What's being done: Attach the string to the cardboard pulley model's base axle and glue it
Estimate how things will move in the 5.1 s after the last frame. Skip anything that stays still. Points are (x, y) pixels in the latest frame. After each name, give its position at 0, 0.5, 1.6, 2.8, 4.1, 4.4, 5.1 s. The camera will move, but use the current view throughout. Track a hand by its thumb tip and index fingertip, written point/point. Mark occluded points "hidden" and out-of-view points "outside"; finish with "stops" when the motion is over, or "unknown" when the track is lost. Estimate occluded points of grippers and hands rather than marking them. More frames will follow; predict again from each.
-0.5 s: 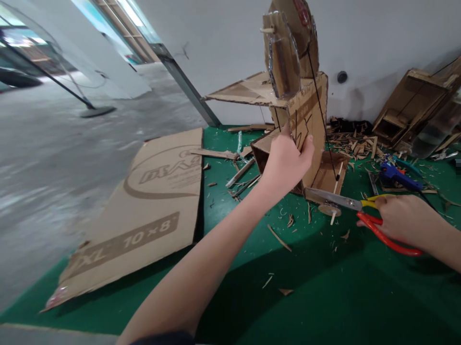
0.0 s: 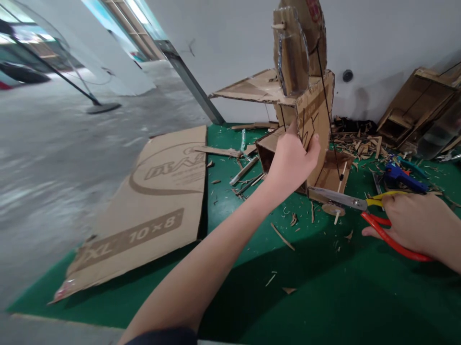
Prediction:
cardboard pulley model: (311, 119) (312, 118) (310, 118) (311, 119) (304, 123) (299, 129) (298, 133)
red and yellow scissors: (367, 206) (367, 208) (365, 209) (372, 208) (386, 200) (387, 213) (379, 219)
left hand: (321, 136)/(315, 132) (320, 135)/(314, 134) (315, 137)/(311, 131) (316, 136)/(310, 132) (314, 139)/(293, 115) (301, 145)/(282, 126) (300, 198)/(306, 208)
right hand: (363, 227)/(390, 215) (374, 218)/(388, 219) (364, 222)/(388, 217) (371, 228)/(405, 229) (381, 215)/(403, 232) (385, 225)/(400, 238) (375, 234)/(392, 236)

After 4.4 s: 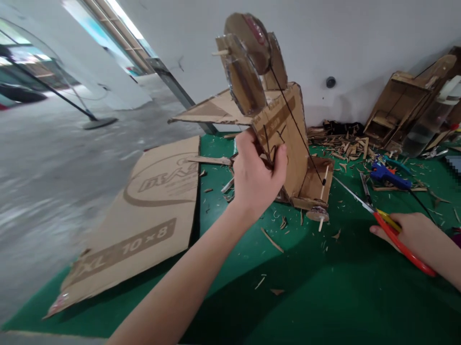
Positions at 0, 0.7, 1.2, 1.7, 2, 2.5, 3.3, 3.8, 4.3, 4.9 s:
cardboard pulley model: (283, 136) (282, 140) (280, 140) (278, 140) (278, 140) (276, 137) (231, 112) (235, 110) (237, 111) (264, 122)
red and yellow scissors: (374, 212) (374, 224) (372, 225) (370, 225) (371, 224) (391, 220) (383, 212) (376, 208) (369, 206) (396, 194)
left hand: (282, 152)/(261, 136) (287, 202)/(293, 211) (284, 202)/(299, 200) (261, 231)/(280, 228) (265, 235)/(276, 241) (287, 206)/(302, 202) (301, 175)/(302, 171) (304, 177)/(307, 172) (305, 180)/(312, 172) (293, 194)/(303, 195)
right hand: (372, 224)/(388, 236) (362, 234)/(381, 235) (362, 233)/(379, 233) (363, 233)/(380, 233) (363, 233)/(381, 234) (371, 229)/(393, 231) (359, 221)/(375, 220) (350, 219)/(370, 212) (347, 220)/(368, 213) (378, 201)/(395, 208)

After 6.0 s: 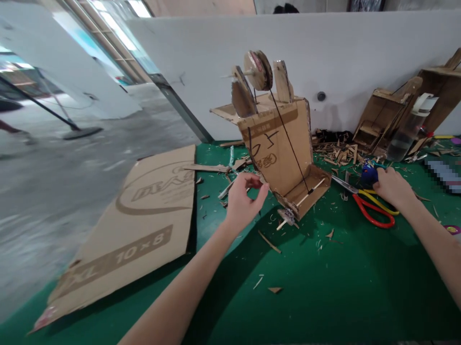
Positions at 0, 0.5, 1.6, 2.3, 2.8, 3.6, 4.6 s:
blue hot glue gun: (370, 174) (381, 163) (363, 177) (363, 176) (358, 178) (359, 175) (347, 183)
short pale wooden stick: (248, 189) (248, 189) (251, 185) (253, 198) (353, 233) (343, 188) (337, 204)
left hand: (266, 185)/(258, 181) (327, 243)/(323, 244) (248, 187)/(246, 189) (239, 195)/(248, 191) (328, 265)/(343, 251) (340, 197)/(338, 201) (340, 193)/(339, 199)
right hand: (376, 184)/(377, 176) (372, 172)/(378, 165) (359, 185)/(363, 171) (358, 184)/(364, 170) (354, 186)/(358, 173) (360, 186)/(363, 169) (337, 209)/(351, 177)

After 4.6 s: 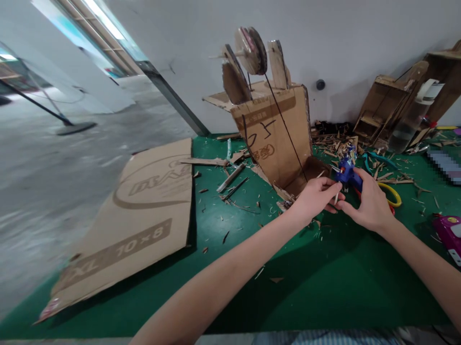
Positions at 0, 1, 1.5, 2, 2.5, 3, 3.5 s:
blue hot glue gun: (348, 173) (347, 175) (346, 176) (355, 177) (367, 179) (361, 180) (357, 181)
short pale wooden stick: (337, 196) (337, 197) (339, 198) (363, 182) (389, 172) (383, 175) (377, 180)
left hand: (341, 185)/(340, 191) (343, 186)/(339, 197) (345, 186)/(341, 197) (347, 186)/(347, 199) (371, 231)/(361, 228) (361, 225)/(354, 223) (309, 190)/(307, 190)
right hand: (338, 201)/(352, 168) (335, 202)/(349, 171) (336, 204)/(350, 171) (363, 184)/(354, 172) (400, 168)/(370, 182) (393, 175)/(364, 183) (386, 181)/(366, 186)

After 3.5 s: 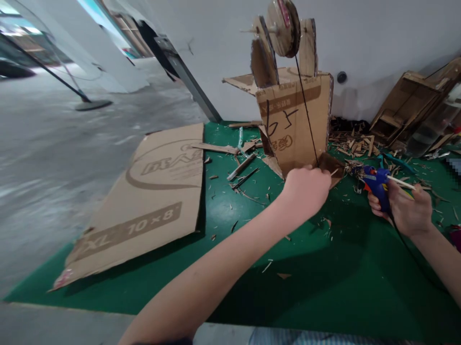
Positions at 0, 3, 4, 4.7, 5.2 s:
blue hot glue gun: (377, 182) hidden (366, 181) (365, 176) (365, 172)
left hand: (324, 186)/(320, 187) (400, 200)/(395, 205) (403, 201)/(399, 193) (403, 198)/(399, 185) (399, 191)/(393, 185)

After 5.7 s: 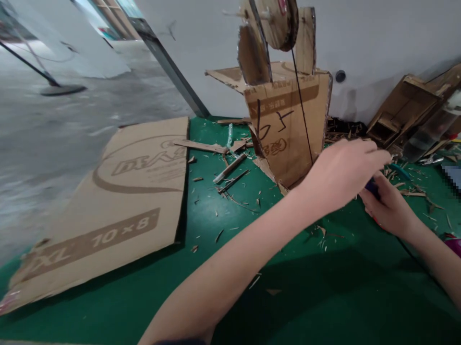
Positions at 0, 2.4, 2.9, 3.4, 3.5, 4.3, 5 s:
blue hot glue gun: (372, 186) (368, 178) (366, 173) (380, 160) (382, 158) (392, 173) (386, 174)
short pale wooden stick: hidden (377, 159) (379, 138) (371, 200) (364, 202) hidden hidden
left hand: (375, 164)/(381, 166) (367, 159)/(371, 164) (384, 135)/(378, 126) (375, 197)/(374, 184) (369, 199)/(374, 183) (349, 254)/(340, 251) (336, 257)/(333, 255)
right hand: (360, 189)/(356, 176) (391, 151)/(350, 163) (388, 165)/(355, 164) unknown

